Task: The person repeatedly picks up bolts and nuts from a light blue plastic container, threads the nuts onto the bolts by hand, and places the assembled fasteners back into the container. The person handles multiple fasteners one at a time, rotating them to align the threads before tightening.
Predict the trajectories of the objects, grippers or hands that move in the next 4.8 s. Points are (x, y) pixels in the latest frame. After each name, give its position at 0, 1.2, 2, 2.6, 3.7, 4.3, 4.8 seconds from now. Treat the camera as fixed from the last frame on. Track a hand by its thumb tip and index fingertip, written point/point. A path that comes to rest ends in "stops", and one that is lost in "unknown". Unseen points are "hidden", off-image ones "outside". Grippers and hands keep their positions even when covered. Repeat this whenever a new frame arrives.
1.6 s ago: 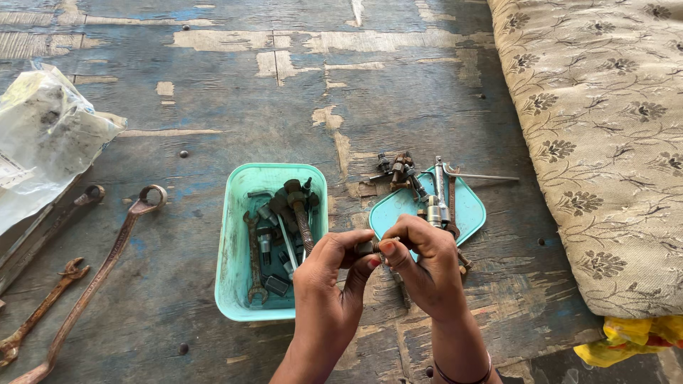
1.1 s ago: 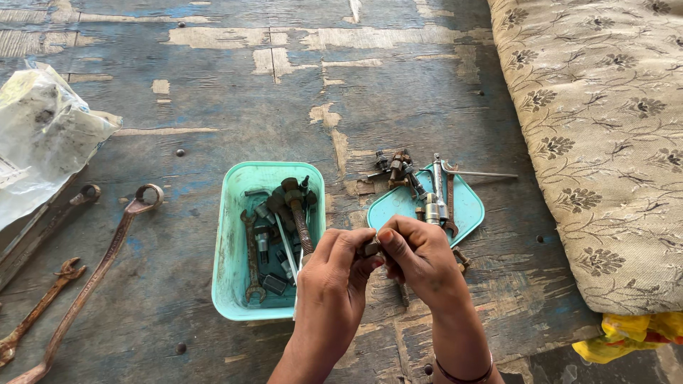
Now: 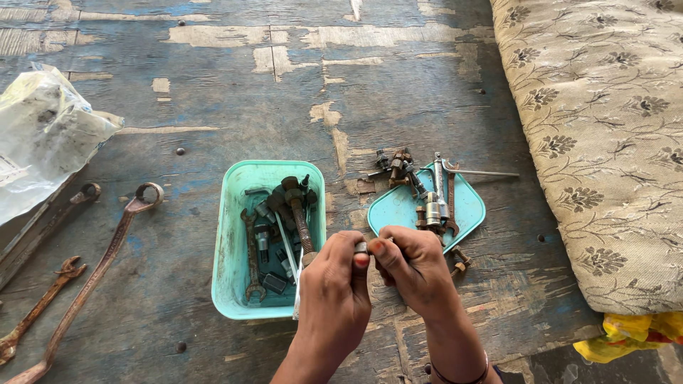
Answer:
light blue plastic container: (269, 239) (269, 239) (274, 239) (337, 216) (325, 219) stops
short bolt with hex nut: (364, 247) (297, 215) hidden hidden hidden hidden hidden
shiny silver socket: (432, 210) (432, 205) (437, 182) (375, 197) (300, 182) stops
small rusty bolt with nut: hidden hidden hidden hidden hidden (399, 177) (370, 193)
left hand: (363, 249)/(361, 245) (300, 235)/(287, 202) (223, 269)/(215, 235) (306, 251)/(289, 218) (300, 234)/(278, 202) (351, 245)/(348, 216) (371, 211)/(367, 191)
right hand: (379, 245)/(381, 267) (425, 214)/(442, 203) (455, 185)/(456, 184) (387, 200)/(388, 198) (413, 166)/(415, 159) (405, 181)/(401, 171) (378, 190)/(369, 180)

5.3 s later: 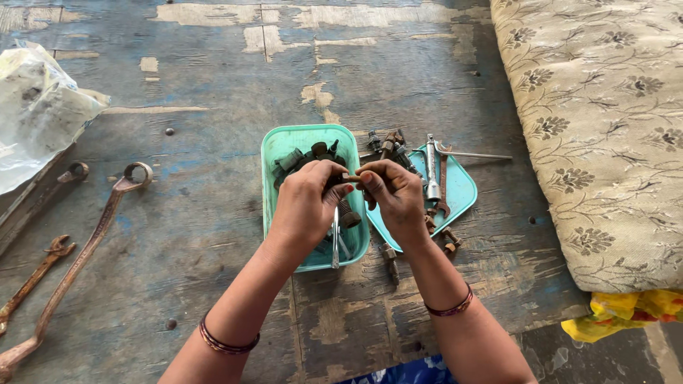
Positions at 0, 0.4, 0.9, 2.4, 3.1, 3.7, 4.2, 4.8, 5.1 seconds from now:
small rusty bolt with nut: (352, 178) (355, 177) (363, 187) (367, 193) (367, 195) (367, 192) (368, 199) (368, 196) (368, 188)
left hand: (352, 183)/(342, 171) (351, 180)/(340, 179) (362, 199)/(357, 180) (360, 201)/(366, 186) (364, 194)/(359, 192) (358, 201)/(365, 183) (360, 207)/(368, 193) (357, 202)/(365, 188) (356, 195)/(358, 181)
right hand: (366, 173)/(358, 174) (358, 185)/(358, 170) (372, 195)/(371, 183) (373, 198)/(368, 188) (366, 209)/(370, 195) (374, 199)/(373, 187) (384, 193)/(374, 212) (382, 193)/(373, 208) (376, 201)/(374, 186)

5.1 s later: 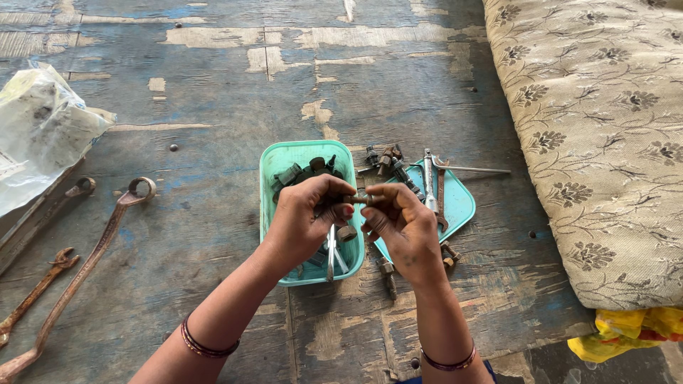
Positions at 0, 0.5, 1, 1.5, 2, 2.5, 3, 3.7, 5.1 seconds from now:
left hand: (349, 207)/(351, 192) (352, 212)/(357, 200) (354, 211)/(356, 200) (356, 211)/(357, 203) (359, 215)/(359, 199) (355, 211)/(357, 198) (362, 208)/(342, 226) (366, 218)/(363, 202) (361, 214)/(361, 193)
right hand: (368, 212)/(367, 197) (376, 202)/(368, 219) (367, 206)/(369, 201) (368, 204)/(372, 204) (377, 203)/(372, 213) (375, 206)/(368, 205) (364, 216)/(368, 210) (380, 201)/(374, 215) (381, 199)/(375, 200)

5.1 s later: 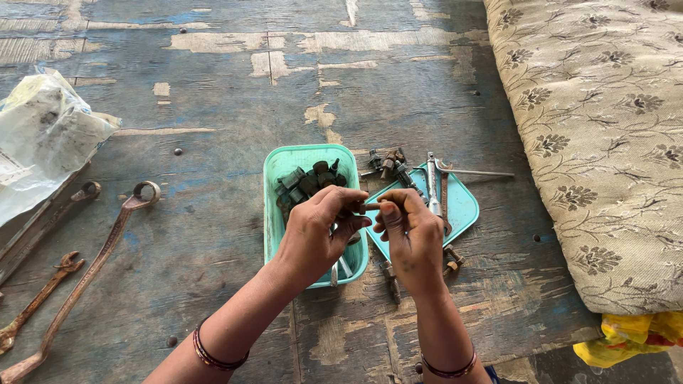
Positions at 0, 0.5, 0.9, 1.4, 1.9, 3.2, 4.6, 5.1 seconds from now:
small rusty bolt with nut: (367, 207) (365, 211) (364, 214) (363, 214) (364, 206) (364, 203) (365, 211) (341, 187)
left hand: (362, 217)/(363, 196) (362, 213)/(354, 204) (366, 215)/(357, 212) (353, 203)/(350, 221) (360, 203)/(359, 200) (354, 203)/(359, 193) (357, 214)/(361, 205) (340, 194)/(338, 182)
right hand: (383, 202)/(377, 203) (377, 208)/(372, 208) (380, 210)/(369, 215) (366, 224)/(369, 213) (367, 218)/(370, 199) (370, 214)/(374, 191) (376, 216)/(375, 203) (420, 197)/(419, 182)

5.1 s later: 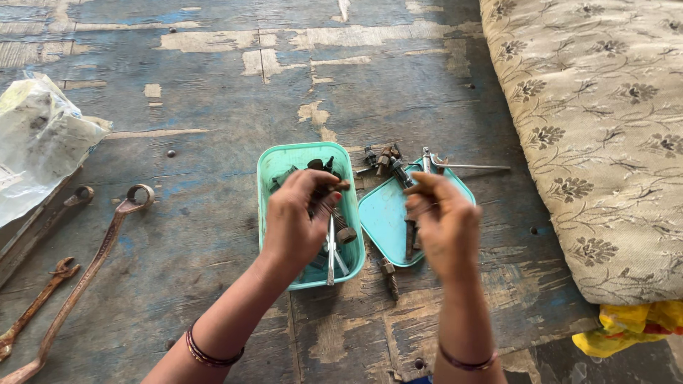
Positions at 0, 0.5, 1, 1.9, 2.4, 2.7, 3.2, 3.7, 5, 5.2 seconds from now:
small rusty bolt with nut: (337, 187) (321, 183) (315, 187) hidden hidden hidden hidden hidden hidden hidden
long dark bolt with nut: (410, 237) (410, 237) (407, 225) (376, 214) (369, 217) (371, 220) (373, 222) (373, 215) (377, 223) (375, 221)
left hand: (336, 193)/(334, 181) (319, 189)/(324, 176) (316, 190)/(325, 178) (356, 218)/(360, 180) (358, 221)/(366, 203) (369, 225)/(365, 205) (372, 220)/(344, 219) (362, 215)/(365, 191) (357, 201)/(339, 213) (357, 205)/(339, 214)
right hand: (416, 195)/(415, 180) (406, 220)/(420, 213) (401, 225)/(416, 214) (378, 226)/(376, 199) (383, 217)/(373, 205) (380, 219)/(370, 226) (370, 233)/(366, 222) (371, 222)/(366, 212) (362, 233)/(371, 215) (362, 230)/(372, 214)

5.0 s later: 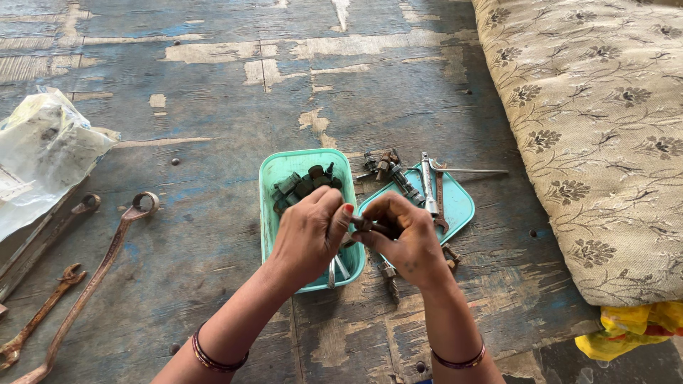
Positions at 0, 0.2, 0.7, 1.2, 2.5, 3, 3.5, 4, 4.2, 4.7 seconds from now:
left hand: (352, 204)/(334, 216) (351, 207)/(334, 217) (346, 209)/(331, 221) (342, 208)/(332, 220) (353, 220)/(354, 204) (352, 218)/(353, 201) stops
right hand: (357, 235)/(366, 217) (357, 232)/(366, 216) (357, 234)/(367, 216) (359, 232)/(369, 214) (389, 207)/(366, 207) (370, 222)/(367, 207) (373, 228)/(375, 214) (376, 225)/(376, 213) (388, 204)/(371, 199) (377, 206)/(364, 208)

